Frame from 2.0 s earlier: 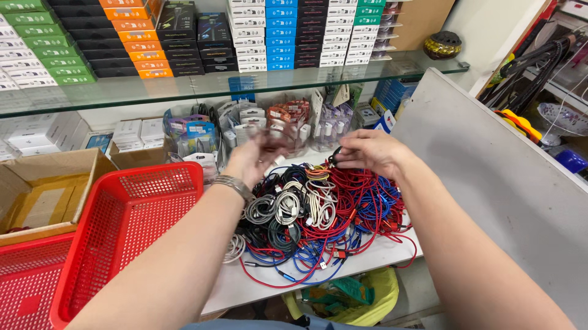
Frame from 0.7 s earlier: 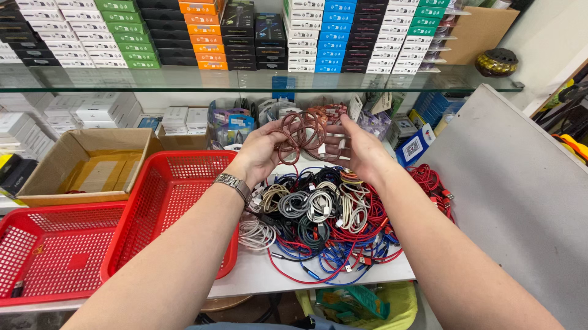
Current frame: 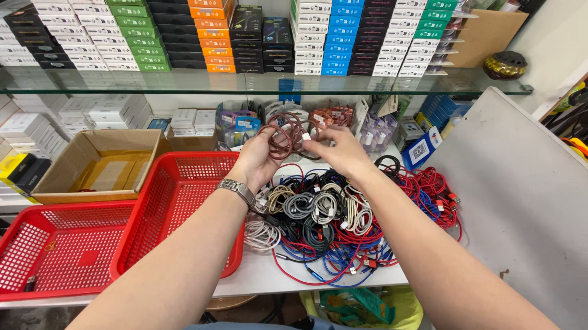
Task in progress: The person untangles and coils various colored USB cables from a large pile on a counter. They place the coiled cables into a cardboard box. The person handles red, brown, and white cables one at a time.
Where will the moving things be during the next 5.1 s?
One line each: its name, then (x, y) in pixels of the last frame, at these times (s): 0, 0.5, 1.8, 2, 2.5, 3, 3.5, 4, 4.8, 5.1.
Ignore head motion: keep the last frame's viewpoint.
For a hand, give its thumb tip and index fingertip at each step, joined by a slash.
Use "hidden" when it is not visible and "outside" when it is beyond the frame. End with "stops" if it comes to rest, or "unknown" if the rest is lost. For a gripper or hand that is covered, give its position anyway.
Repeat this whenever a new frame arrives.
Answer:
brown braided USB cable: (288, 137) (309, 129) (247, 118) (227, 135) (254, 145) (263, 149) (228, 122) (232, 104) (246, 130) (229, 146)
left hand: (272, 127)/(282, 122) (236, 127)/(242, 131) (205, 128)/(210, 128) (212, 124)/(218, 126) (243, 135)/(253, 137) (226, 96)/(242, 105) (202, 112)/(211, 109) (188, 93)/(203, 88) (238, 125)/(247, 146) (221, 118)/(231, 126)
right hand: (308, 145)/(316, 144) (399, 116)/(393, 116) (305, 139)/(306, 154) (300, 139)/(301, 141) (253, 107)/(249, 108) (253, 114)/(254, 115) (238, 129)/(219, 129) (254, 131)/(261, 129) (264, 104)/(262, 97) (243, 189)/(244, 185)

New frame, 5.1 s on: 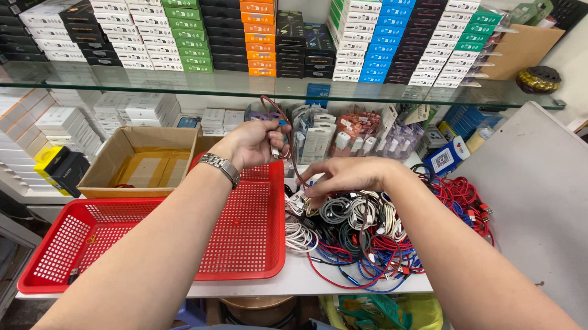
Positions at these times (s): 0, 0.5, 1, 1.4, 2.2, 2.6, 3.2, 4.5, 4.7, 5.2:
brown braided USB cable: (288, 147) (350, 98) (268, 165) (311, 145) (307, 172) (289, 139) (298, 176) (298, 153) (288, 151) (302, 145)
left hand: (277, 120)/(286, 128) (269, 117)/(262, 132) (225, 94)/(238, 94) (303, 131)/(309, 163) (317, 152)/(311, 182) (271, 118)/(272, 122) (305, 143)/(308, 179) (294, 139)/(296, 148) (287, 140)/(284, 148) (298, 132)/(303, 138)
right hand: (309, 189)/(303, 185) (396, 88)/(389, 100) (309, 176)/(306, 184) (338, 126)/(344, 129) (323, 161)/(325, 159) (329, 146)/(319, 154) (315, 156)/(318, 163) (305, 129)/(302, 129) (326, 129)/(318, 126) (313, 138)/(311, 138)

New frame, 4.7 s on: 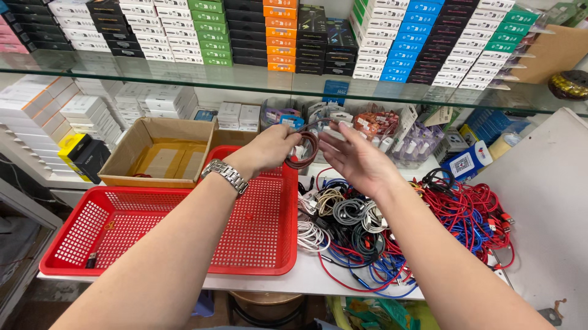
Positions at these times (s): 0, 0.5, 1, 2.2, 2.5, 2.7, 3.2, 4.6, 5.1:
brown braided USB cable: (301, 149) (316, 144) (313, 135) (301, 130) (307, 111) (329, 116) (317, 117) (319, 141) (314, 138)
left hand: (301, 138)/(297, 146) (313, 131)/(318, 137) (312, 122)/(317, 128) (287, 114)/(297, 123) (299, 105)/(308, 109) (326, 104)/(332, 110) (308, 112)/(318, 113) (312, 135)/(321, 140) (312, 128)/(313, 130)
right hand: (342, 129)/(334, 125) (328, 137)/(326, 137) (344, 129)/(317, 135) (301, 154)/(309, 149) (338, 143)/(331, 144) (342, 135)/(337, 134) (341, 129)/(338, 126) (333, 138)/(336, 118) (326, 145)/(337, 144)

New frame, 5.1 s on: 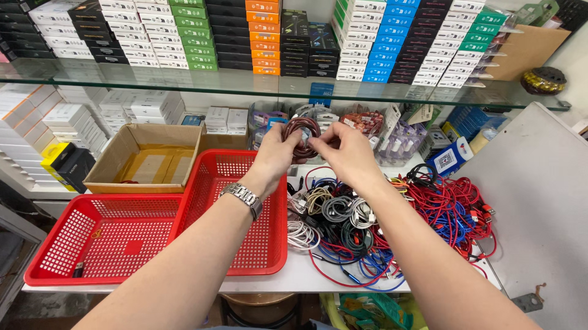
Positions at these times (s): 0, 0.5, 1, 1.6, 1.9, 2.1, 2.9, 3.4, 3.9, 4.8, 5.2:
brown braided USB cable: (301, 138) (310, 148) (303, 144) (301, 139) (303, 143) (306, 143) (314, 146) (301, 124) (320, 133) (310, 156) (291, 133)
left hand: (299, 129)/(300, 131) (307, 141)/(311, 140) (301, 129)/(306, 134) (290, 130)/(288, 124) (300, 134)/(305, 133) (299, 135)/(299, 135) (303, 136)/(311, 144) (289, 122)/(297, 124) (310, 124)/(319, 130) (298, 153)/(303, 160) (289, 138)/(295, 139)
right hand: (312, 144)/(323, 144) (332, 124)/(323, 126) (353, 117)/(346, 121) (319, 147)/(316, 151) (321, 142)/(322, 140) (320, 141)/(314, 135) (329, 128)/(319, 135) (309, 147)/(313, 142) (343, 134)/(338, 132) (318, 146)/(305, 133) (311, 144)/(315, 142)

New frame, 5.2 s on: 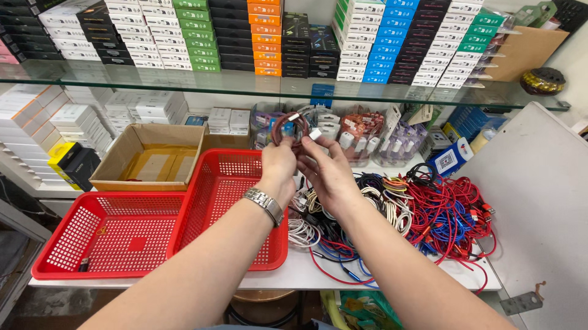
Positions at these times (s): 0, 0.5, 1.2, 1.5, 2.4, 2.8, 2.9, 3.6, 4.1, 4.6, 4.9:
brown braided USB cable: (290, 132) (288, 137) (317, 143) (318, 147) (239, 151) (167, 144) (151, 144) (143, 177) (140, 175) (127, 159) (125, 175)
left hand: (288, 137)/(294, 138) (283, 137)/(294, 134) (311, 137)/(308, 147) (307, 148)/(297, 142) (224, 144)/(234, 150) (134, 145)/(144, 152) (96, 152)/(105, 156) (89, 163)/(99, 170) (98, 153)/(106, 157) (62, 138)/(73, 134) (58, 151)/(70, 146)
right hand: (310, 142)/(313, 141) (301, 155)/(302, 148) (330, 151)/(324, 140) (332, 145)/(333, 133) (247, 148)/(243, 136) (176, 141)/(172, 133) (160, 140)/(160, 133) (128, 178)/(128, 181) (124, 178)/(124, 177) (131, 169)/(135, 148) (131, 179)/(129, 160)

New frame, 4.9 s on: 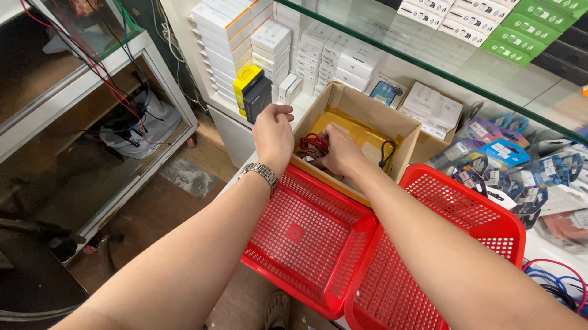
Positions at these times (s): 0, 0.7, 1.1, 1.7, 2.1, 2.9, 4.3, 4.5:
brown braided USB cable: (312, 156) (337, 167) (332, 168) (324, 169) (323, 168) (317, 160) (307, 158) (308, 159)
coiled red USB cable: (314, 143) (338, 148) (345, 160) (318, 159) stops
left hand: (278, 115)/(288, 110) (325, 151)/(321, 148) (335, 162)/(321, 150) (311, 140)/(315, 135) (305, 144)/(306, 135) (303, 138)/(303, 137) (289, 131)/(280, 126) (295, 140)/(300, 138)
right hand: (316, 164)/(324, 139) (338, 155)/(337, 158) (343, 161)/(345, 160) (313, 163)/(317, 169) (313, 162)/(319, 167) (314, 163)/(324, 165) (315, 166)/(322, 171) (312, 170)/(320, 169)

